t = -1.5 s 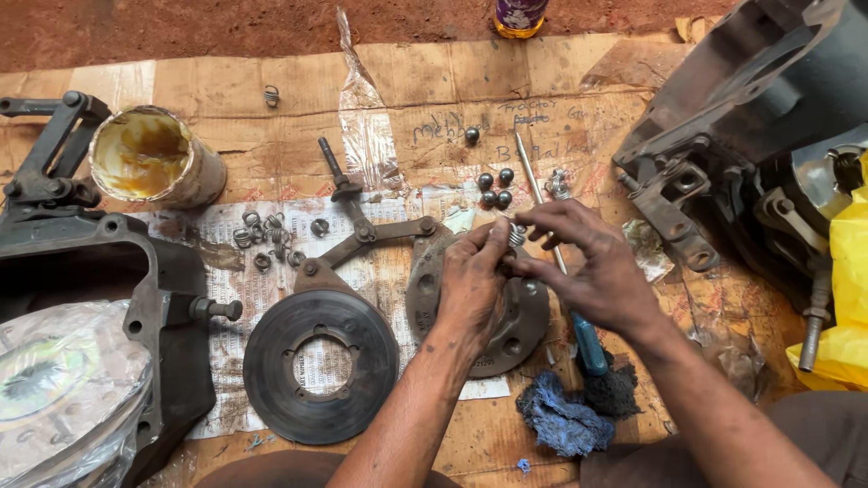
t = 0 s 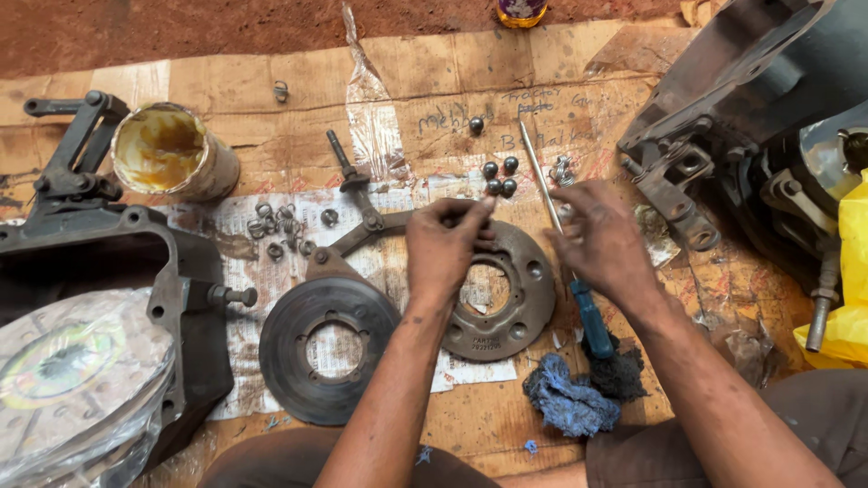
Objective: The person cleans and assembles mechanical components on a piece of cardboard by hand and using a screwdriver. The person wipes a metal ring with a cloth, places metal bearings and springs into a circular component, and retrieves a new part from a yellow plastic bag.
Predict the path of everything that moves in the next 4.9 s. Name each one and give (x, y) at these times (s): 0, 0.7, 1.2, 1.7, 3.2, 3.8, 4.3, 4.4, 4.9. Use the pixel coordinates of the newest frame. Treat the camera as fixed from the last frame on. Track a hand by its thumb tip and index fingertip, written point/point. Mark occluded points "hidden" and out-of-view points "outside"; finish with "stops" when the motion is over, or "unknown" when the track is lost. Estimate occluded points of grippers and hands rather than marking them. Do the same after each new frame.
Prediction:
small silver coil spring: hidden (489, 274) (476, 273) (472, 274) (472, 269) stops
left hand: (490, 204)/(485, 208) (464, 279)/(413, 239) (474, 277)/(425, 238) (449, 259)/(432, 250) (479, 285)/(428, 205) (476, 283)/(426, 199) (454, 274)/(424, 189) (459, 254)/(414, 198) (460, 285)/(416, 283)
right hand: (547, 239)/(547, 206) (492, 283)/(490, 261) (485, 285)/(478, 265) (482, 287)/(477, 268) (478, 272)/(480, 263) (474, 272)/(474, 266) (566, 218)/(568, 198) (567, 215)/(569, 198) (583, 216)/(585, 201)

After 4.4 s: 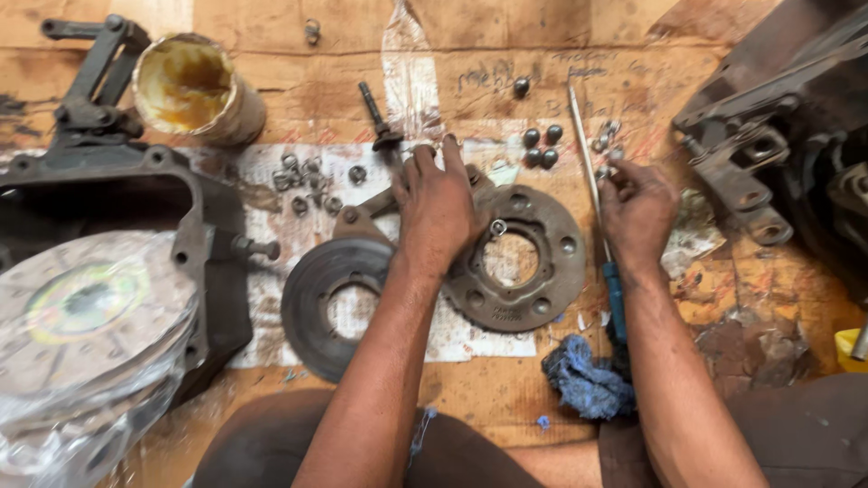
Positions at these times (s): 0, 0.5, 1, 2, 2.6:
small silver coil spring: hidden hidden (590, 210) (517, 255) (498, 258)
left hand: (485, 215)/(443, 151) (481, 247)/(434, 241) (460, 216)/(467, 250) (448, 244)/(463, 260) (444, 243)/(463, 253)
right hand: (602, 185)/(607, 166) (621, 187)/(625, 172) (581, 225)/(570, 202) (515, 269)/(510, 253) (503, 269)/(503, 250)

